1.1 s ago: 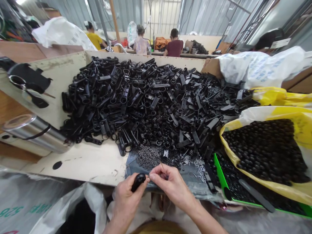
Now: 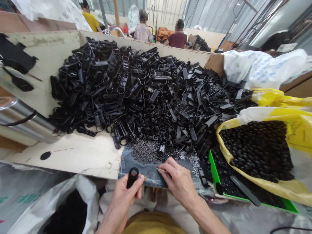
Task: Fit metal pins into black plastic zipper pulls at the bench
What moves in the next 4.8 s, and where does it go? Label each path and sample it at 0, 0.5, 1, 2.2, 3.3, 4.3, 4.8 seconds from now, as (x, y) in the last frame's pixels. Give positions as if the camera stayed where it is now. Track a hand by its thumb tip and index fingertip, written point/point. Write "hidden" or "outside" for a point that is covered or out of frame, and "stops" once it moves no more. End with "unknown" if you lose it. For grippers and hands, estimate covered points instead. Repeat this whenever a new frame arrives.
black plastic pull with ring end: (132, 177) (137, 179) (142, 181) (154, 183) (153, 178) (153, 178) (140, 177)
thin metal pick tool: (162, 170) (169, 174) (173, 183) (166, 184) hidden (155, 182) (165, 159)
left hand: (145, 174)/(143, 180) (150, 176)/(148, 183) (156, 179)/(152, 187) (161, 191)/(161, 177) (160, 179)/(159, 186) (163, 182)/(158, 181) (148, 170)/(149, 173)
right hand: (161, 168)/(159, 171) (153, 175)/(151, 178) (158, 182)/(154, 183) (164, 182)/(160, 181) (168, 187)/(162, 179) (164, 190)/(157, 183) (168, 153)/(162, 148)

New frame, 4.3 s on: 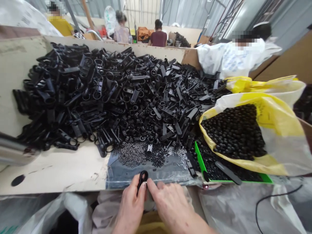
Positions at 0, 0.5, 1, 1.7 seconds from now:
black plastic pull with ring end: (142, 181) (126, 183) (132, 170) (142, 169)
thin metal pick tool: (146, 184) (153, 159) (157, 163) (164, 170)
flat black plastic cover strip: hidden hidden (165, 137) (151, 179)
left hand: (151, 182)/(148, 182) (133, 174)/(136, 177) (136, 162)/(136, 157) (142, 166)/(145, 155)
right hand: (155, 190)/(147, 184) (156, 153)/(149, 149) (167, 131)/(161, 132) (151, 171)/(147, 159)

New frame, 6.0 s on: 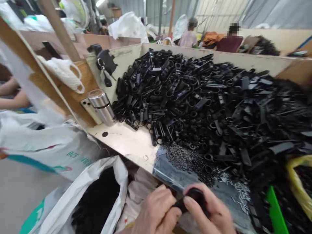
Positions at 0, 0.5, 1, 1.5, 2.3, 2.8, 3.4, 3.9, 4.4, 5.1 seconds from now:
black plastic pull with ring end: (188, 201) (146, 154) (138, 140) stops
black plastic pull with ring end: hidden hidden hidden (175, 152) (201, 186) (194, 194) (195, 190) (197, 190) (201, 197) (203, 203)
thin metal pick tool: hidden hidden hidden (185, 144) (239, 193) (235, 201) (235, 211) (229, 221) outside outside
small black plastic ring insert: hidden hidden hidden hidden (207, 178) (203, 185) (200, 185) (199, 187) (203, 195) (206, 200)
left hand: (179, 206)/(181, 214) (152, 154)/(151, 156) (159, 140)/(153, 138) (185, 149)/(176, 144) (209, 175)/(206, 181) (199, 191)/(206, 187) (210, 192)/(206, 186) (203, 193)/(202, 187) (207, 203)/(206, 199) (211, 208)/(211, 206)

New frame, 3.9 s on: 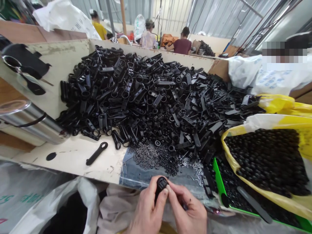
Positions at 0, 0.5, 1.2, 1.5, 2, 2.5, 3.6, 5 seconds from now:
black plastic pull with ring end: (160, 187) (162, 194) (164, 199) (164, 200) (160, 197) (148, 204) (147, 177) (136, 180)
thin metal pick tool: (185, 206) (187, 217) (190, 220) (190, 219) (184, 202) (172, 189) (167, 177) hidden
small black plastic ring insert: (162, 183) (164, 191) (167, 195) (167, 197) (161, 196) (152, 192) (150, 174) (139, 174)
left hand: (164, 189)/(165, 182) (167, 197)/(169, 192) (170, 201)/(173, 197) (169, 203)/(172, 202) (155, 204)/(161, 190) (159, 209)/(159, 202) (145, 176)/(150, 176) (148, 177)/(141, 189)
right hand: (168, 188)/(165, 185) (175, 198)/(168, 197) (175, 203)/(171, 203) (173, 206)/(171, 209) (163, 197)/(161, 192) (156, 187)/(149, 184) (170, 175)/(167, 178) (174, 171)/(169, 171)

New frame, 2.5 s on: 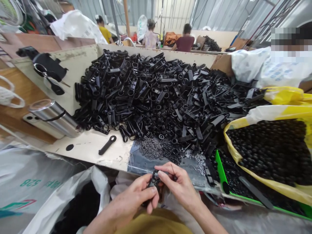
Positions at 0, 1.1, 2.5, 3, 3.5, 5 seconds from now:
black plastic pull with ring end: (153, 185) (152, 166) (142, 167) (144, 166) (154, 166) hidden
thin metal pick tool: (174, 174) (171, 166) hidden (171, 167) (186, 170) (223, 189)
small black plastic ring insert: (156, 175) (155, 163) (145, 162) (146, 162) (156, 162) hidden
left hand: (162, 187)/(162, 185) (150, 164)/(155, 165) (153, 164)/(146, 175) (157, 164)/(152, 170) (168, 164)/(162, 172) unknown
right hand: (160, 172)/(154, 170) (173, 164)/(171, 167) (176, 160)/(172, 160) (172, 162)/(169, 166) (171, 165)/(168, 168) (206, 185)/(204, 183)

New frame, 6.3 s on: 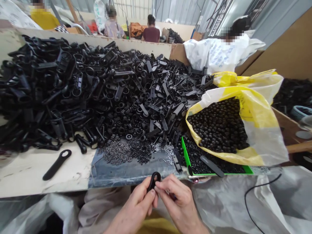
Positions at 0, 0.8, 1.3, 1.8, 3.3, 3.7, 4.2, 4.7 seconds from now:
black plastic pull with ring end: (153, 183) (144, 181) (145, 181) (145, 181) hidden (122, 176) (117, 173) (115, 173)
thin metal pick tool: hidden hidden (151, 184) (151, 183) (163, 131) (148, 130) hidden hidden
flat black plastic cover strip: hidden hidden hidden hidden hidden hidden (125, 183) (132, 170)
small black plastic ring insert: (156, 177) (148, 175) (148, 175) (148, 175) hidden (124, 162) (116, 159) (112, 161)
left hand: (158, 187)/(160, 181) (148, 182)/(150, 175) stops
right hand: (160, 186)/(157, 192) (159, 194)/(153, 175) (160, 192)/(148, 184) (161, 192)/(147, 183) (161, 132)/(160, 132) (155, 131)/(153, 132) (138, 173)/(128, 174) (139, 182)/(131, 175)

